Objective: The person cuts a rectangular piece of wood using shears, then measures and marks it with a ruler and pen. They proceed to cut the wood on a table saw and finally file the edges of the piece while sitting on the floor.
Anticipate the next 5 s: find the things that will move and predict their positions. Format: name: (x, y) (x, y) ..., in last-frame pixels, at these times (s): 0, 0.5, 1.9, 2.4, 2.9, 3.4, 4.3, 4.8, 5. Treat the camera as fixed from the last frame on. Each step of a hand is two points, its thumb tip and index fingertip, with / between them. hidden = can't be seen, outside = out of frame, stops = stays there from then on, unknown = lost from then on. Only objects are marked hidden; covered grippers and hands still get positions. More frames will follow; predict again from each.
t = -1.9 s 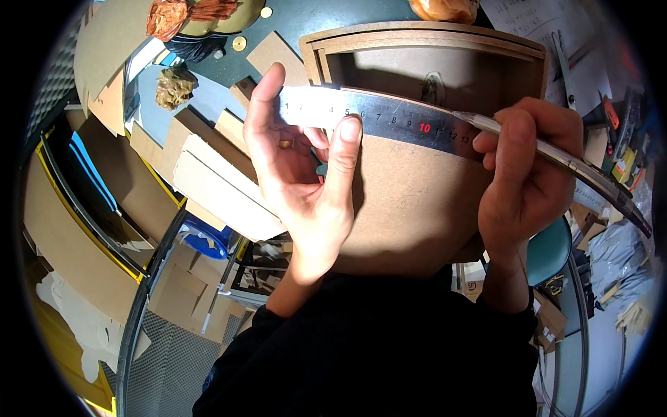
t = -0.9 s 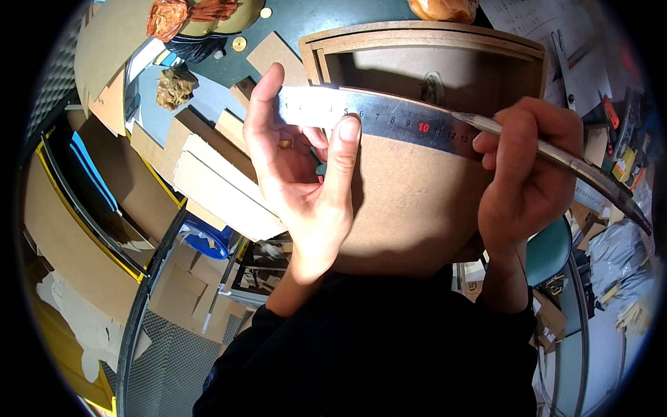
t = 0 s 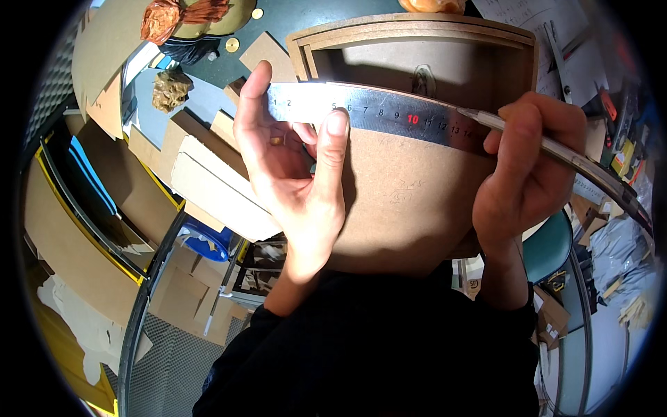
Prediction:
rectangular brown MDF board: (401, 188) (401, 187) (420, 226) (406, 187) (370, 248) (350, 359) (422, 362) (452, 357) (446, 366)
steel ruler: (413, 119) (412, 118) (451, 170) (542, 32) (564, 22) hidden hidden hidden hidden
silver pen: (559, 151) (559, 151) (558, 186) (597, 136) (590, 100) hidden hidden hidden hidden
left hand: (344, 116)/(260, 71) (345, 116)/(260, 70) (343, 202)/(316, 165) (345, 203)/(320, 187) (319, 277)/(325, 262) (343, 364)/(343, 356) (436, 362)/(435, 359) (462, 358)/(462, 355) (455, 365)/(455, 364)
right hand: (527, 117)/(511, 107) (526, 117)/(512, 104) (562, 143)/(563, 136) (596, 114)/(590, 118) (590, 88)/(593, 86) (550, 122)/(590, 102) (396, 390)/(394, 390) unknown

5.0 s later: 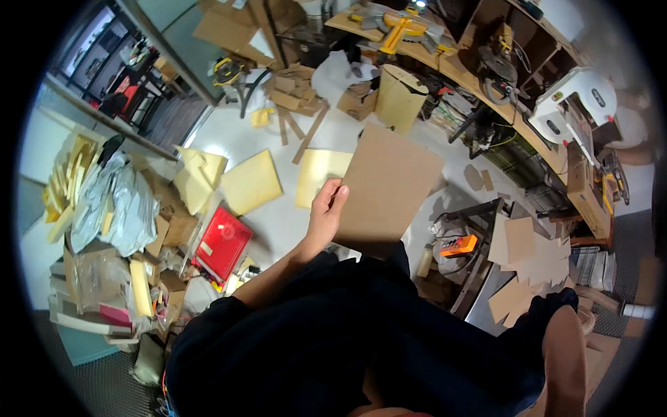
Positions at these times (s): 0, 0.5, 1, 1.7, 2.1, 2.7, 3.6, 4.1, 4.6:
rectangular brown MDF board: (386, 190) (505, 131) (528, 160) (513, 217) (518, 232) (531, 174) (579, 164) (583, 159) (583, 155)
left hand: (347, 189)/(351, 187) (485, 121)/(486, 130) (520, 141)/(517, 146) (515, 191)/(510, 196) (524, 208)/(519, 209) (523, 151)/(521, 157) (554, 101)/(552, 91) (555, 101)/(554, 90) (564, 112)/(564, 97)

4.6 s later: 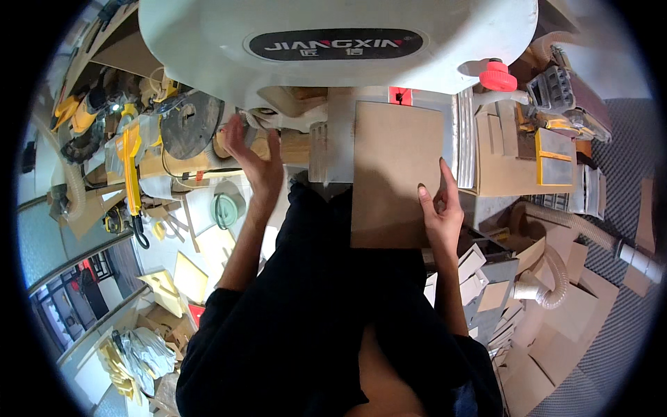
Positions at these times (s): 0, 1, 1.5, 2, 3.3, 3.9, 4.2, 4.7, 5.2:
left hand: (281, 132)/(253, 110) (356, 169)/(350, 125) unknown

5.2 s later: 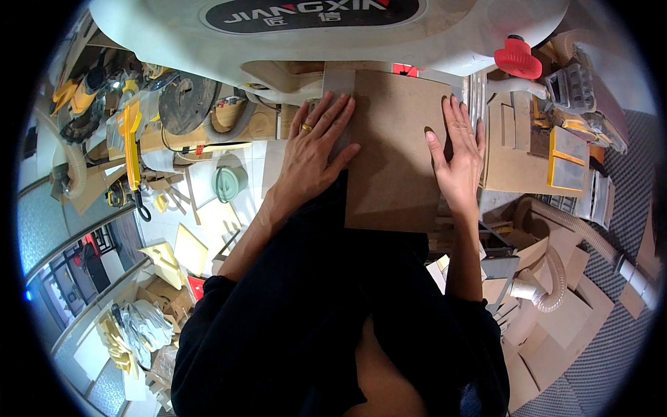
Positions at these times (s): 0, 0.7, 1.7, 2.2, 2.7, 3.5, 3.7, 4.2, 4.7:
rectangular brown MDF board: (395, 149) (397, 150) (398, 150) (398, 150) (398, 150) (395, 150) (395, 150) (399, 152) (364, 176)

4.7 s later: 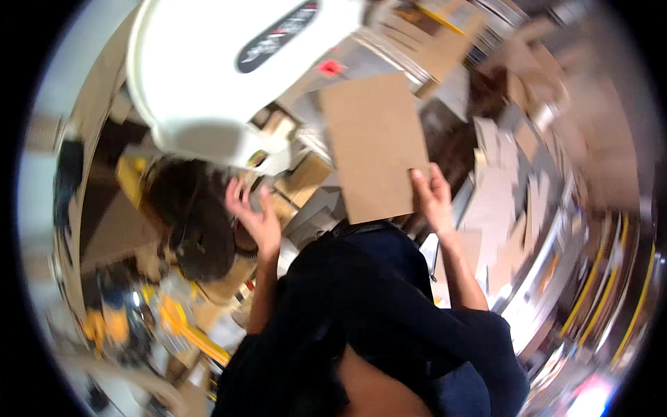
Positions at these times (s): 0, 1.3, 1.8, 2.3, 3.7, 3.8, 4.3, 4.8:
rectangular brown MDF board: (375, 146) (440, 335) (479, 373) (499, 397) (540, 378) (538, 382) (521, 377) (496, 390)
left hand: (262, 190)/(234, 182) (460, 326)/(443, 335) (498, 367)/(490, 370) (513, 391)/(509, 391) (551, 372)/(547, 374) (548, 376)/(544, 378) (528, 375)/(524, 374) (503, 389)/(500, 386)
right hand: (416, 171)/(412, 172) (423, 416)/(421, 413) (381, 387)/(377, 385) (423, 407)/(419, 407) (445, 406)/(438, 407) (458, 406)/(453, 408) (497, 411)/(497, 411) outside

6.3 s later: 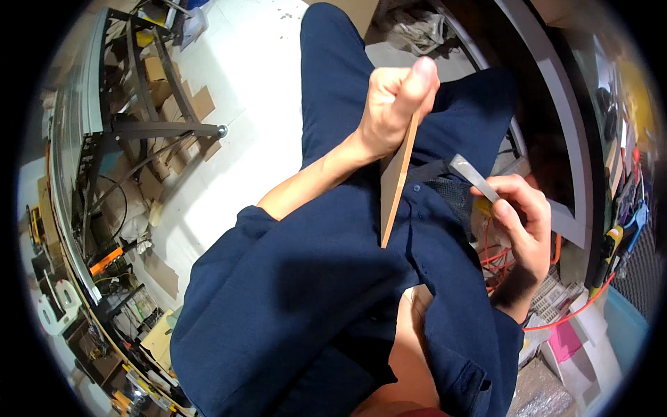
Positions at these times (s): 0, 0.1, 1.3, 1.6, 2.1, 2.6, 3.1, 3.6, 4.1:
rectangular brown MDF board: (397, 172) (402, 171) (410, 203) (413, 210) (414, 206) (407, 201) stops
small flat metal file: (476, 179) (490, 184) (426, 224) (396, 231) (404, 230) (454, 228) (407, 217) (411, 225) (473, 231)
left hand: (424, 76)/(413, 122) (426, 45)/(420, 105) (450, 106)/(430, 157) (460, 123)/(432, 167) (457, 118)/(432, 168) (438, 99)/(420, 152) (444, 99)/(424, 151) (460, 114)/(431, 162) (452, 108)/(426, 160)
right hand: (494, 202)/(484, 188) (508, 207)/(500, 196) (472, 239)/(461, 224) (451, 245)/(437, 234) (459, 242)/(445, 232) (493, 240)/(488, 230) (472, 234)/(454, 214) (475, 235)/(455, 218) (504, 246)/(502, 231)

